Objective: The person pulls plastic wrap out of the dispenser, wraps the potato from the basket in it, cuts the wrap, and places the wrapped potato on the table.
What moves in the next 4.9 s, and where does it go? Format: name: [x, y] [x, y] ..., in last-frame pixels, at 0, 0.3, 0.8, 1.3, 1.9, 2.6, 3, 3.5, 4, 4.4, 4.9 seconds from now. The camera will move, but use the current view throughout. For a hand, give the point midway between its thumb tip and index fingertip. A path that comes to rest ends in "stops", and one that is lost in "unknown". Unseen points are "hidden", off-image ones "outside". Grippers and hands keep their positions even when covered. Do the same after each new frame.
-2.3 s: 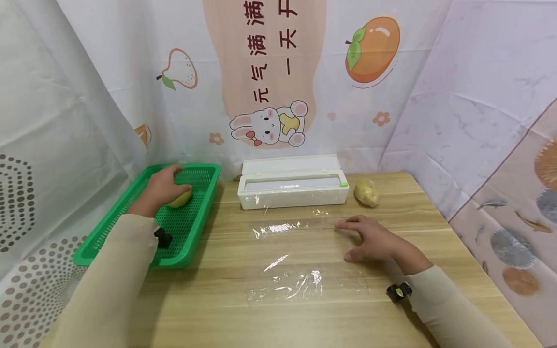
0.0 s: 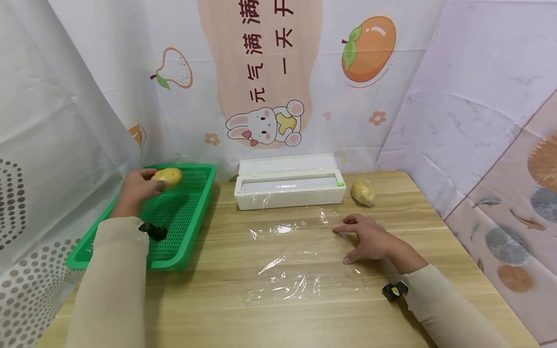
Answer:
yellow potato: [167, 178] [158, 163] [183, 173] [248, 202] [292, 243] [302, 259] [302, 260] [301, 255] stops
left hand: [157, 176] [148, 161] [167, 176] [237, 204] [284, 244] [294, 259] [294, 260] [293, 255] [293, 253] [289, 249] [259, 283]

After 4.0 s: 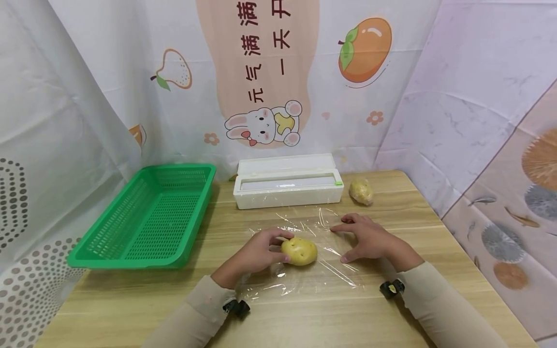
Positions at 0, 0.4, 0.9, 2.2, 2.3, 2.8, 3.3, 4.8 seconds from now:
clear plastic wrap sheet: [298, 250] [298, 250] [298, 250] [294, 250] [295, 250] [294, 244] [294, 237] [293, 235]
left hand: [291, 251] [287, 247] [257, 280] [242, 301] [243, 300] [243, 286] [244, 261] [248, 255]
right hand: [336, 246] [337, 244] [347, 246] [344, 292] [344, 291] [345, 280] [343, 258] [333, 247]

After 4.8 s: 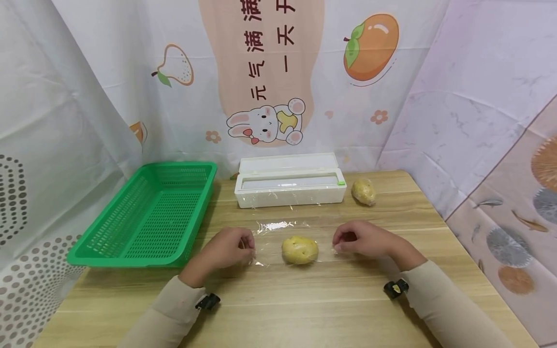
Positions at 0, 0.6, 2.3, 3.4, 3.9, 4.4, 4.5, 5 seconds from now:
yellow potato: [299, 249] [299, 249] [299, 252] [298, 244] [299, 239] [299, 233] [298, 231] [296, 227]
clear plastic wrap sheet: [296, 236] [296, 236] [298, 233] [296, 228] [297, 223] [298, 220] stops
left hand: [249, 255] [250, 247] [287, 255] [287, 248] [288, 237] [283, 229] [283, 227] [279, 221]
right hand: [335, 248] [330, 251] [311, 256] [307, 247] [307, 238] [307, 228] [307, 226] [307, 219]

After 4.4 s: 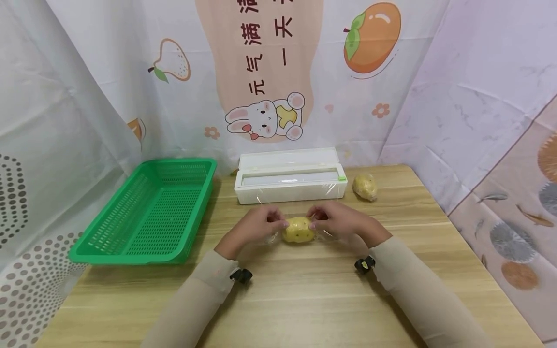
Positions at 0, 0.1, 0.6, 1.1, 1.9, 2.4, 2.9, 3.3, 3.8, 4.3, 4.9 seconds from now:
yellow potato: [298, 230] [297, 228] [296, 224] [294, 223] [292, 220] [293, 220] [295, 221] stops
clear plastic wrap sheet: [297, 217] [295, 218] [288, 216] [284, 216] [277, 212] [281, 211] [286, 213] [286, 221] [304, 219] stops
left hand: [283, 226] [283, 224] [279, 218] [280, 215] [284, 222] [285, 220] [287, 218] [294, 215] [312, 193] [327, 181] [343, 181]
right hand: [307, 225] [307, 223] [307, 215] [306, 211] [301, 211] [302, 213] [311, 200] [335, 181] stops

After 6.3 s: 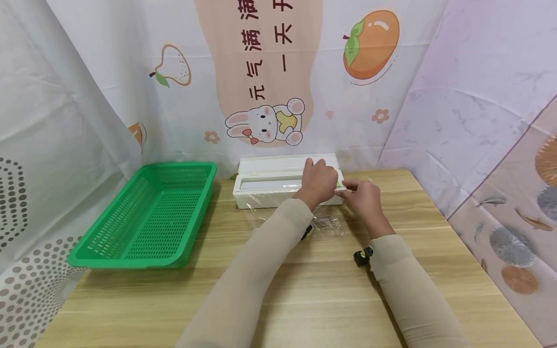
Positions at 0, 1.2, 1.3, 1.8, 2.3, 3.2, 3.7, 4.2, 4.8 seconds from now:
green slide cutter: hidden [303, 186] [300, 187] [292, 187] [289, 187] [266, 187] [256, 188] [247, 188] [246, 188]
left hand: [332, 187] [300, 188] [297, 188] [288, 188] [285, 188] [261, 190] [253, 190] [241, 189] [241, 188]

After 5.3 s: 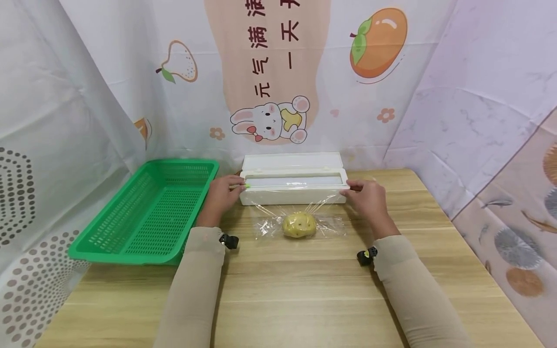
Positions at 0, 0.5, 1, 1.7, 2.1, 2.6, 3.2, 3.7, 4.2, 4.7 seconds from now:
left hand: [241, 185] [245, 186] [239, 186] [243, 198] [256, 202] [254, 193] [254, 187] [253, 197] [255, 226] [253, 226]
right hand: [343, 187] [343, 187] [343, 188] [344, 188] [343, 191] [342, 191] [343, 201] [348, 213] [350, 232] [344, 234]

